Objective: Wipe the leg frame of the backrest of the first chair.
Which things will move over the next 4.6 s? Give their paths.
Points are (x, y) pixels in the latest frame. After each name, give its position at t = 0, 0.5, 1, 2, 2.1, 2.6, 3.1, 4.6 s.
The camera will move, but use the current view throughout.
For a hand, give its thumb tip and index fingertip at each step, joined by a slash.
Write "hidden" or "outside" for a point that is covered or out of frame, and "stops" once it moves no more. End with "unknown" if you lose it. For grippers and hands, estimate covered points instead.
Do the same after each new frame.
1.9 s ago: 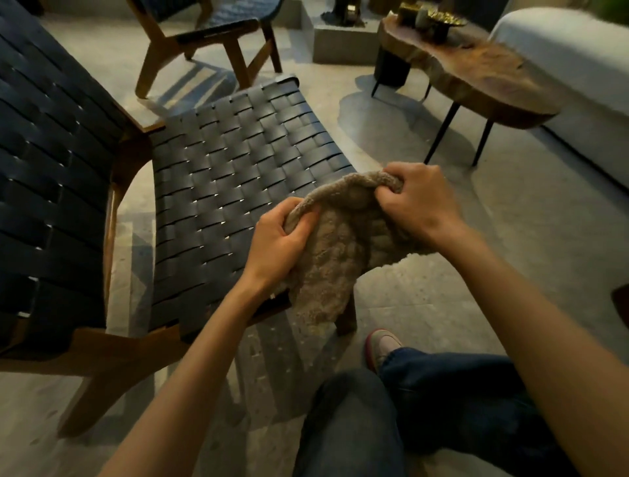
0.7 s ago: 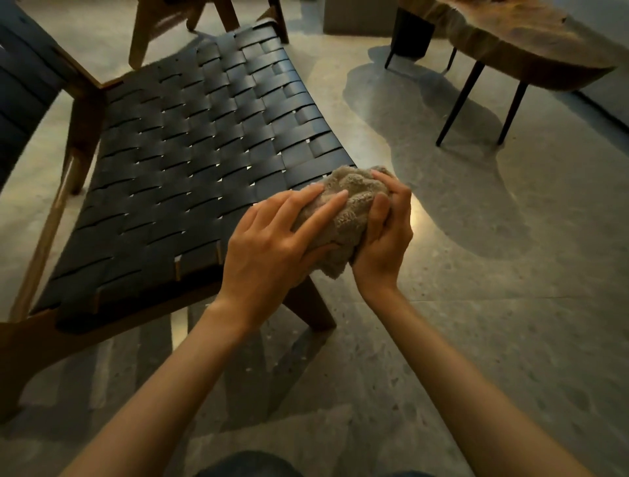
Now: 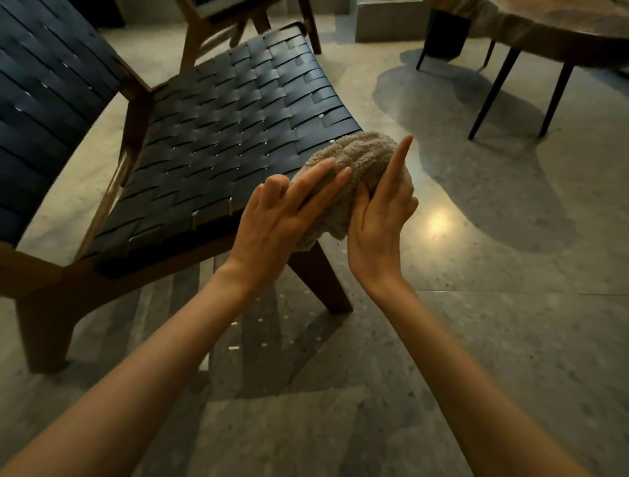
gray fluffy cleaning cloth: (349, 179) (350, 187) (318, 223) (294, 259) (292, 259) (324, 292) (337, 312) (254, 234)
left hand: (313, 211)/(335, 170) (302, 219)/(342, 185) (276, 242)/(312, 212) (291, 271)/(294, 261) (290, 262)/(294, 255) (314, 283)/(309, 273) (328, 299)/(323, 293) (247, 224)/(223, 206)
right hand: (363, 180)/(410, 142) (323, 204)/(372, 171) (300, 239)/(307, 205) (310, 251)/(326, 230) (310, 242)/(324, 215) (332, 281)/(332, 258) (342, 299)/(342, 276) (272, 222)/(275, 208)

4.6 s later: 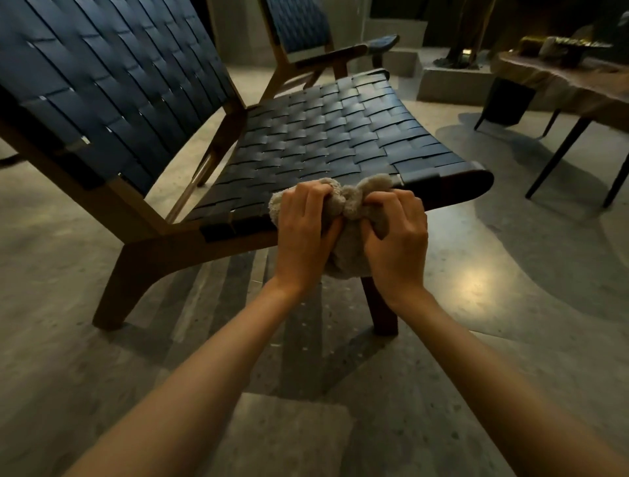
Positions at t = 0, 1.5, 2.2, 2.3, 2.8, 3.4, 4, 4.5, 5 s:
gray fluffy cleaning cloth: (346, 221) (131, 247) outside outside outside outside (114, 247) (134, 265) (131, 286)
left hand: (342, 211)/(326, 192) (103, 218)/(90, 216) outside outside outside outside (98, 223)/(82, 218) (120, 240)/(117, 233) (116, 272)/(123, 254)
right hand: (364, 215)/(370, 202) (150, 227)/(150, 209) outside outside outside outside (134, 229)/(132, 219) (160, 264)/(175, 259) (149, 279)/(158, 275)

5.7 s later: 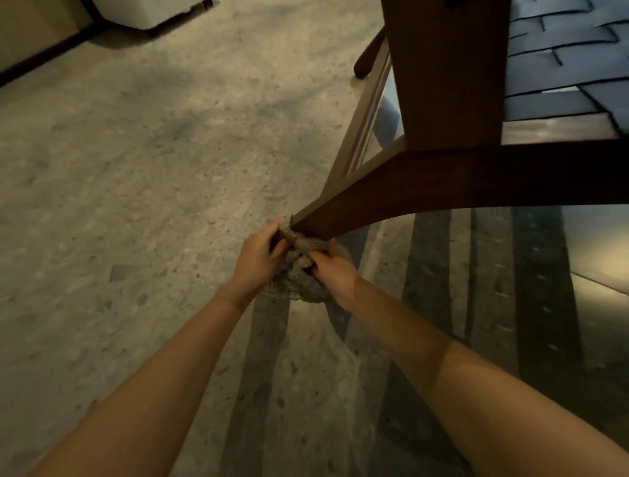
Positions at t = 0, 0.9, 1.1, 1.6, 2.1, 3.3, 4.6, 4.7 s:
gray fluffy cleaning cloth: (298, 266) (422, 267) (442, 309) (517, 330) (497, 299) (346, 266) outside outside
left hand: (288, 239)/(294, 219) (401, 203)/(383, 190) (418, 238)/(402, 237) (548, 277)/(531, 253) (482, 276)/(411, 246) (330, 257)/(331, 248) outside outside
right hand: (307, 248)/(300, 242) (455, 232)/(453, 228) (474, 253)/(501, 235) (539, 295)/(542, 291) (564, 260)/(603, 233) (353, 251)/(360, 213) outside outside

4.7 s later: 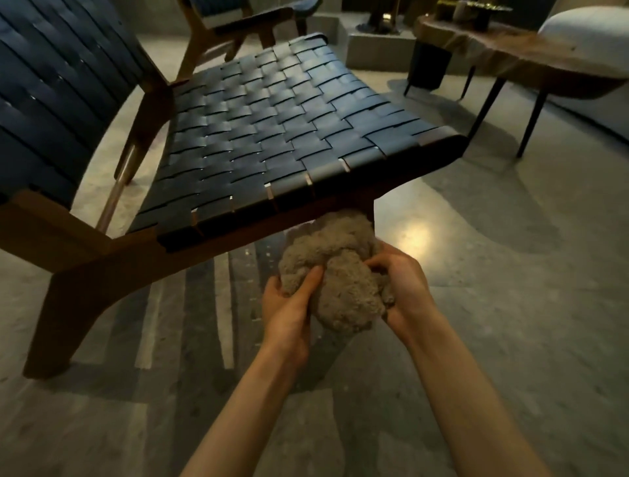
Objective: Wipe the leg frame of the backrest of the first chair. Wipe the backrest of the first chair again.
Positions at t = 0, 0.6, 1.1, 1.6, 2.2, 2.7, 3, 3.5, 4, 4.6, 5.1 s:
gray fluffy cleaning cloth: (336, 270) (389, 224) (412, 200) (357, 133) (315, 135) (262, 139) (262, 156) hidden hidden hidden hidden
left hand: (322, 271)/(305, 261) (350, 220)/(354, 182) (322, 224)/(343, 175) (263, 202)/(253, 172) (229, 187)/(231, 174) (211, 179)/(208, 168) (204, 175)/(200, 164) unknown
right hand: (362, 263)/(348, 242) (407, 195)/(390, 184) (441, 193)/(450, 167) (312, 153)/(293, 145) (259, 165)/(271, 142) (229, 165)/(219, 151) (241, 169)/(222, 174) unknown

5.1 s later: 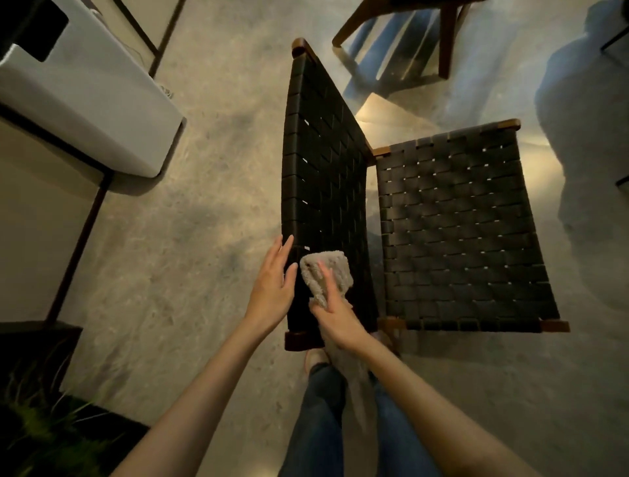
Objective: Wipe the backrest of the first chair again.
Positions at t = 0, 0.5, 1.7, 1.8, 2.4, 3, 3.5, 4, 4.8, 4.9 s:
gray fluffy cleaning cloth: (327, 278) (328, 293) (370, 291) (369, 291) (330, 288) (347, 276) (334, 267) (367, 275) (345, 251) (357, 258)
left hand: (296, 262)/(291, 233) (306, 248)/(293, 216) (305, 250)/(290, 222) (305, 250)/(290, 222) (295, 245)/(290, 221) (300, 248)/(289, 223) (303, 240)/(295, 214) (308, 227)/(299, 197) stops
right hand: (304, 297)/(314, 258) (320, 283)/(333, 265) (368, 284)/(376, 282) (370, 286)/(375, 283) (319, 282)/(319, 260) (341, 262)/(348, 252) (322, 256)/(327, 238) (368, 264)/(372, 260) (342, 241)/(348, 231) (355, 249)/(360, 242)

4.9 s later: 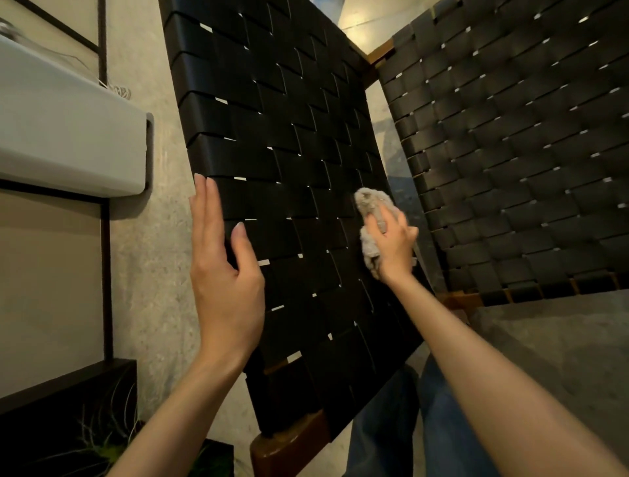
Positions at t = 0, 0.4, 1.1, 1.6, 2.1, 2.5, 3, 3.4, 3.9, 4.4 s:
gray fluffy cleaning cloth: (379, 229) (332, 259) (410, 292) (272, 251) (318, 182) (374, 191) (216, 73) (304, 110) (371, 157) (207, 0)
left hand: (241, 226)/(206, 177) (238, 225)/(203, 178) (235, 224)/(203, 180) (199, 222)/(193, 182) (213, 127)/(180, 83) (216, 115)/(179, 65) (174, 101)/(165, 64) (205, 51)/outside (204, 48)/outside (187, 44)/outside
right hand: (372, 218)/(377, 202) (329, 243)/(330, 211) (407, 282)/(411, 264) (262, 229)/(260, 192) (307, 167)/(316, 142) (369, 169)/(380, 160) (201, 61)/(184, 18) (293, 105)/(297, 77) (370, 134)/(377, 131) outside

